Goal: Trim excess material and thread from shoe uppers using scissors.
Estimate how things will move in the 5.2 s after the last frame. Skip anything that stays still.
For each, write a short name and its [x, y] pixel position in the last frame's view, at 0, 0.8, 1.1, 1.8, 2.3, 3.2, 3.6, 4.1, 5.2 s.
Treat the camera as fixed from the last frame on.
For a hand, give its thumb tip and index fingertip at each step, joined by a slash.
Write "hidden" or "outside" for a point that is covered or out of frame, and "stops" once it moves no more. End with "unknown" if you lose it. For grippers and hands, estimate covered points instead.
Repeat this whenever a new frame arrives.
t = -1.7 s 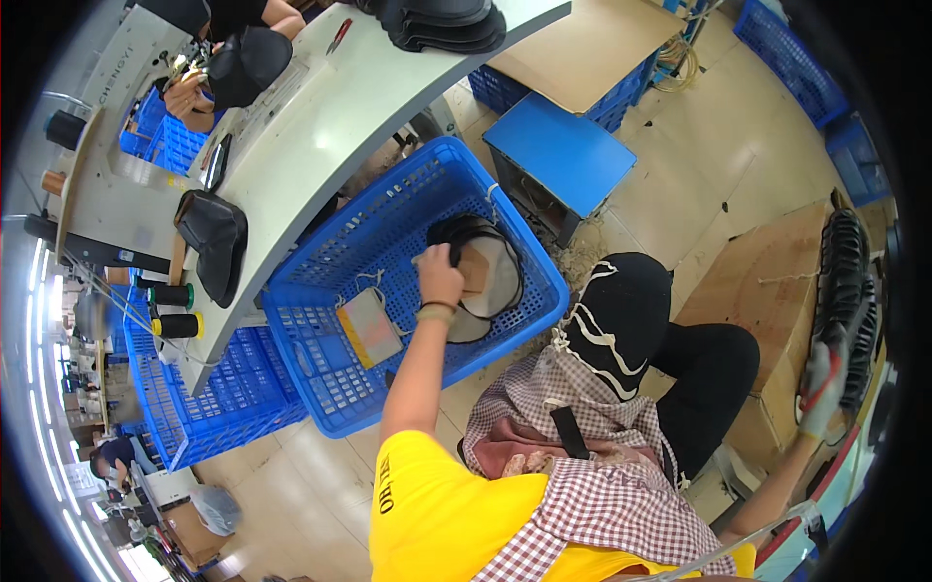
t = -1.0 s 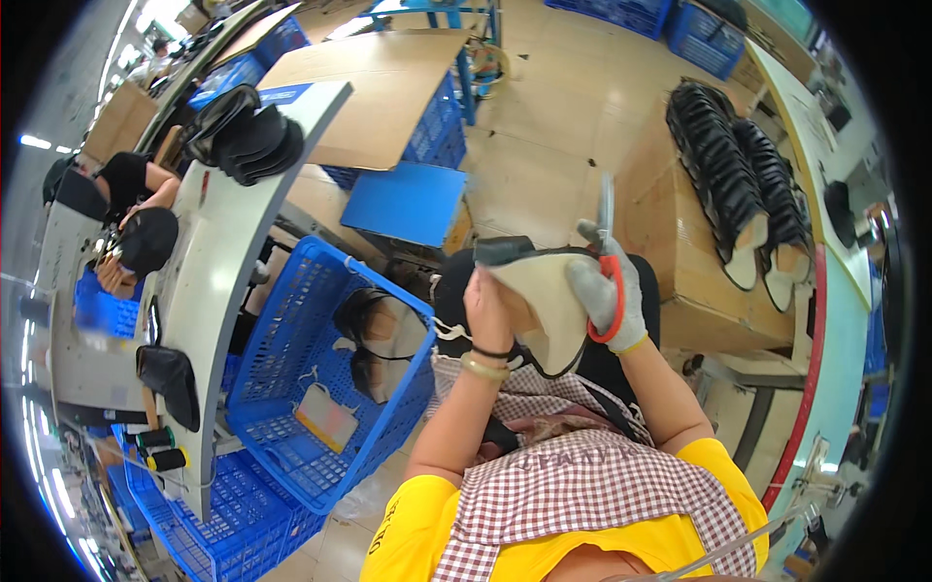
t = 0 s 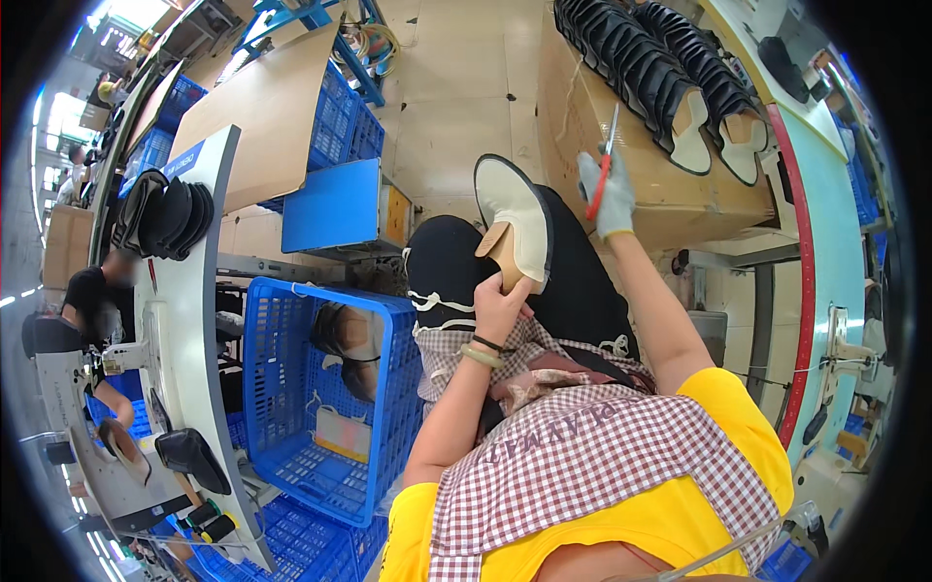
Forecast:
red-handled scissors: [604, 163] [585, 309] [571, 299] [563, 313] [571, 314] [585, 325] [592, 321] [597, 292] [570, 273]
black shoe upper with cream lining: [514, 230] [505, 232] [504, 227] [521, 228] [525, 229] [521, 264] [530, 265] [538, 264] [528, 258]
left hand: [529, 279]/[527, 283] [508, 291]/[508, 289] [509, 288]/[507, 285] [525, 289]/[524, 289] [545, 303]/[545, 306] [519, 350]/[514, 342] [540, 293]/[532, 294] [555, 287]/[551, 292] [552, 315]/[549, 310]
right hand: [581, 158]/[596, 153] [590, 311]/[559, 306] [580, 293]/[547, 295] [578, 299]/[546, 298] [591, 295]/[558, 300] [591, 310]/[568, 306] [598, 308]/[579, 303] [601, 284]/[586, 284] [570, 263]/[570, 278]

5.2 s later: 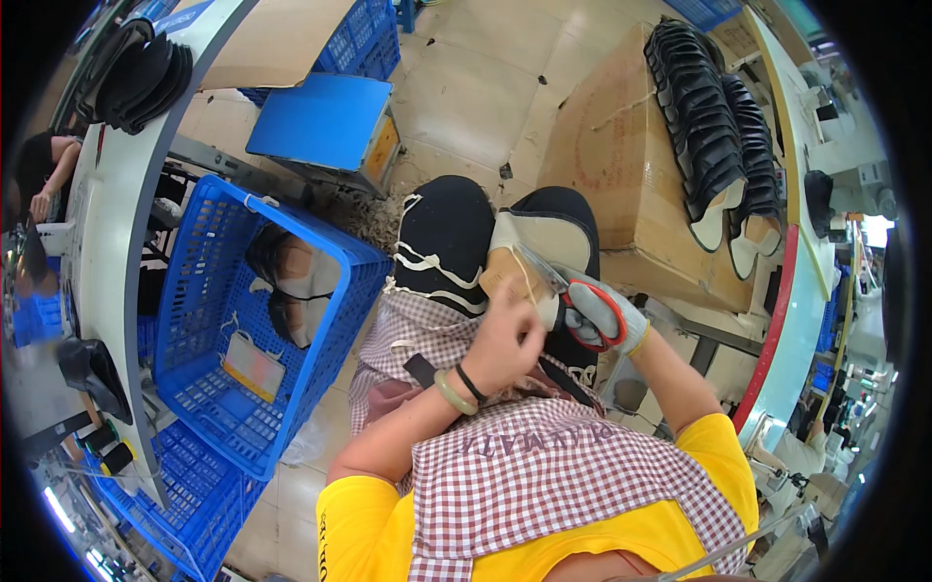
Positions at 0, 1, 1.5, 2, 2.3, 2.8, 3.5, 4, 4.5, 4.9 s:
red-handled scissors: [571, 297] [615, 299] [579, 278] [574, 297] [579, 291] [581, 280] [573, 255] [563, 245] [553, 244] [539, 255]
black shoe upper with cream lining: [536, 265] [557, 247] [545, 240] [544, 238] [548, 239] [551, 238] [553, 232] [554, 228] [530, 224] [533, 216]
left hand: [538, 332]/[537, 326] [539, 246]/[551, 226] [547, 236]/[545, 229] [528, 229]/[525, 231] [535, 235]/[531, 233] [535, 235]/[531, 238] [537, 256]/[534, 253] [517, 224]/[513, 228] [518, 196]/[508, 205] [492, 209]/[488, 222]
right hand: [576, 288]/[566, 300] [603, 301]/[623, 264] [572, 281]/[561, 288] [586, 298]/[565, 285] [593, 284]/[566, 273] [584, 282]/[568, 266] [576, 248]/[560, 245] [570, 228]/[560, 255] [560, 233]/[544, 242] [557, 246]/[528, 258]

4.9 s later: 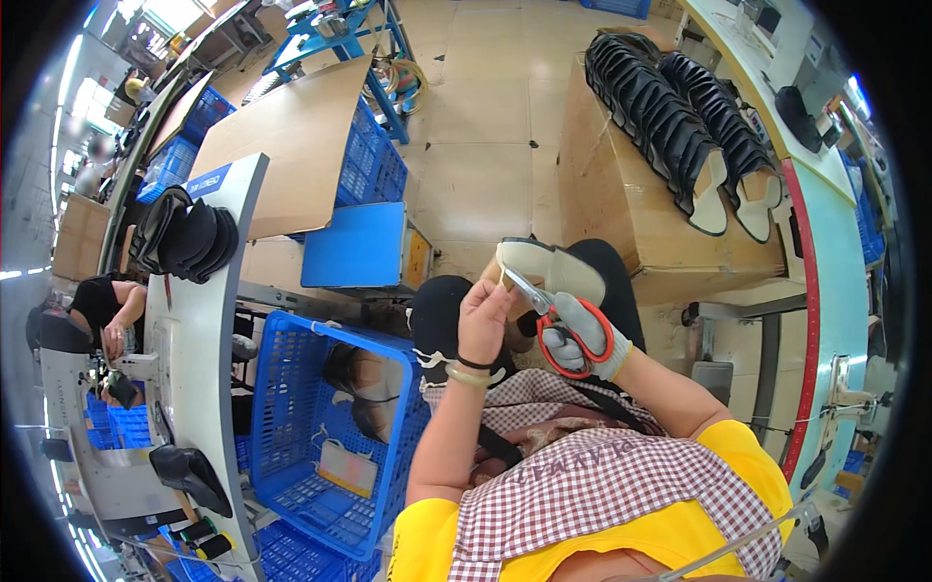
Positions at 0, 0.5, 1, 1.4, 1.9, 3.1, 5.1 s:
red-handled scissors: [550, 310] [558, 336] [610, 336] [601, 337] [626, 307] [760, 256] [711, 191]
black shoe upper with cream lining: [536, 279] [533, 298] [569, 309] [553, 307] [590, 353] [704, 209] [710, 202]
black shoe upper with cream lining: [364, 372] [364, 372] [364, 372] [364, 372] [364, 372] hidden [384, 389]
left hand: [502, 286]/[502, 297] [543, 337]/[536, 353] [484, 340]/[492, 332] [545, 329]/[543, 312] [588, 406]/[612, 398] [688, 221]/[695, 183] [369, 390]/[363, 385]
right hand: [561, 297]/[544, 316] [577, 315]/[552, 334] [626, 322]/[606, 337] [615, 327]/[594, 331] [606, 301]/[583, 275] [742, 241]/[755, 225] [692, 165]/[691, 130]

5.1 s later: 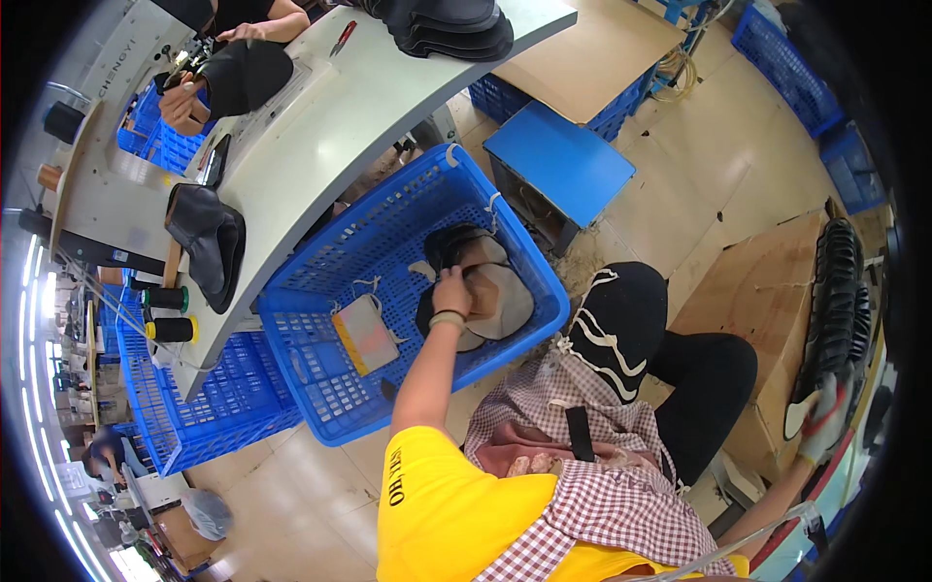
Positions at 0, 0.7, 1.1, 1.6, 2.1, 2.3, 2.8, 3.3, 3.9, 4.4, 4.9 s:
red-handled scissors: [827, 404] [743, 350] [752, 343] [755, 316] [741, 405] [726, 429] [700, 436] [695, 421] [690, 424] [686, 423] [683, 434]
black shoe upper with cream lining: [481, 298] [719, 384] [720, 381] [730, 378] [757, 371] [776, 386] [782, 393] [785, 389] [779, 389] [761, 378] [732, 379]
left hand: [462, 286]/[459, 276] [650, 306]/[656, 297] [661, 328]/[660, 334] [662, 390]/[681, 367] [688, 365]/[691, 339] [696, 370]/[713, 356] [686, 371]/[691, 371] [690, 370]/[691, 369] [692, 372]/[688, 375] [678, 400]/[676, 402] [642, 437]/[640, 435]
right hand: [834, 379]/[851, 360] [725, 342]/[747, 311] [756, 340]/[764, 332] [760, 320]/[758, 312] [737, 403]/[742, 384] [721, 444]/[729, 408] [709, 446]/[689, 418] [706, 427]/[687, 402] [704, 432]/[681, 418] [699, 431]/[687, 404] [695, 438]/[687, 417]

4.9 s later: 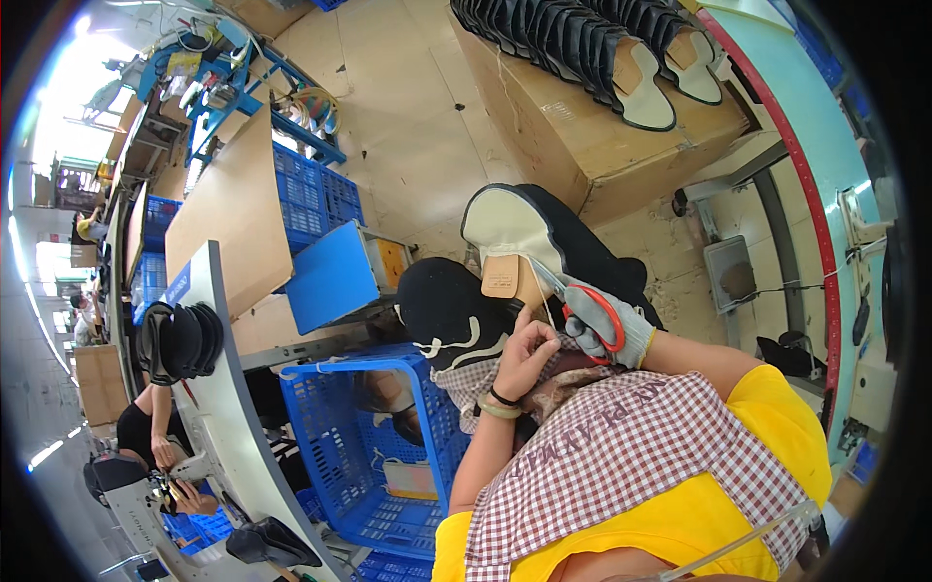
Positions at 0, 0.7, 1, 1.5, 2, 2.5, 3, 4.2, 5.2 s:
red-handled scissors: [569, 303] [583, 317] [583, 312] [583, 299] [581, 290] [572, 286] [568, 287] [556, 268] [603, 282]
black shoe upper with cream lining: [513, 244] [519, 267] [525, 261] [529, 263] [526, 264] [524, 267] [527, 265] [533, 259] [550, 244]
left hand: [554, 345]/[551, 346] [519, 310]/[513, 306] [538, 290]/[531, 291] [543, 288]/[539, 294] [550, 296]/[545, 296] [565, 311]/[559, 307] [524, 263]/[531, 276] [535, 267]/[541, 278] [539, 280]/[542, 288]
right hand: [574, 296]/[561, 286] [590, 311]/[575, 298] [589, 306]/[574, 294] [589, 294]/[572, 285] [581, 290]/[570, 278] [571, 284]/[567, 286] [561, 293]/[555, 285] [547, 269]/[558, 279] [618, 269]/[601, 290]

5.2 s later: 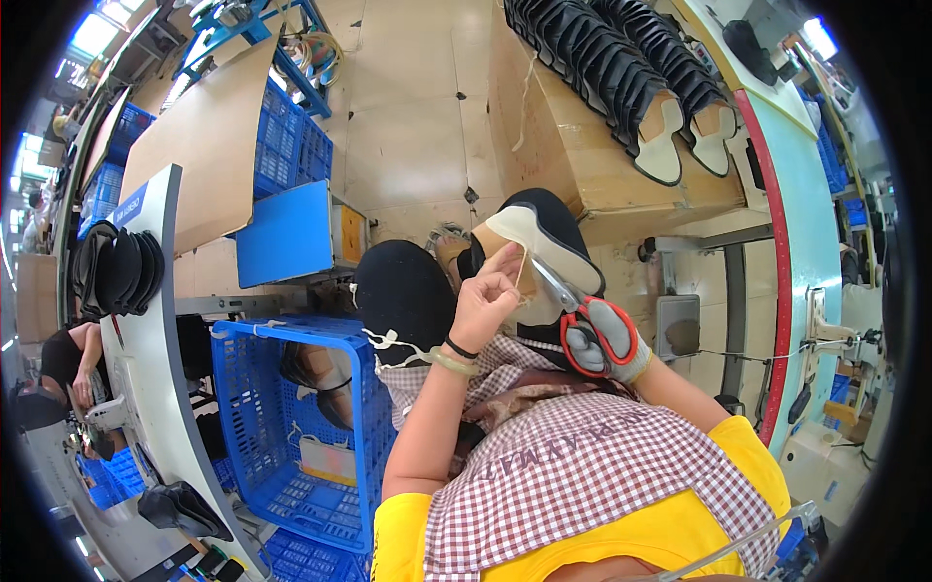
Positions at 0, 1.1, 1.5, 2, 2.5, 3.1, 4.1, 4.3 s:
red-handled scissors: [577, 311] [549, 303] [551, 287] [527, 273] [518, 272] [516, 271] [524, 317] [555, 333]
black shoe upper with cream lining: [536, 262] [518, 278] [519, 275] [511, 273] [505, 271] [500, 269] [471, 274] [495, 277]
left hand: [515, 294]/[516, 302] [495, 313]/[498, 320] [511, 320]/[511, 328] [524, 343]/[519, 346] [454, 253]/[452, 264] [468, 242]/[469, 253] [500, 322]/[506, 333] [527, 338]/[532, 349]
right hand: [595, 303]/[572, 318] [555, 301]/[536, 291] [554, 288]/[539, 279] [523, 276]/[518, 268] [511, 278]/[507, 259] [523, 270]/[516, 279] [546, 310]/[510, 306] [579, 326]/[540, 318]

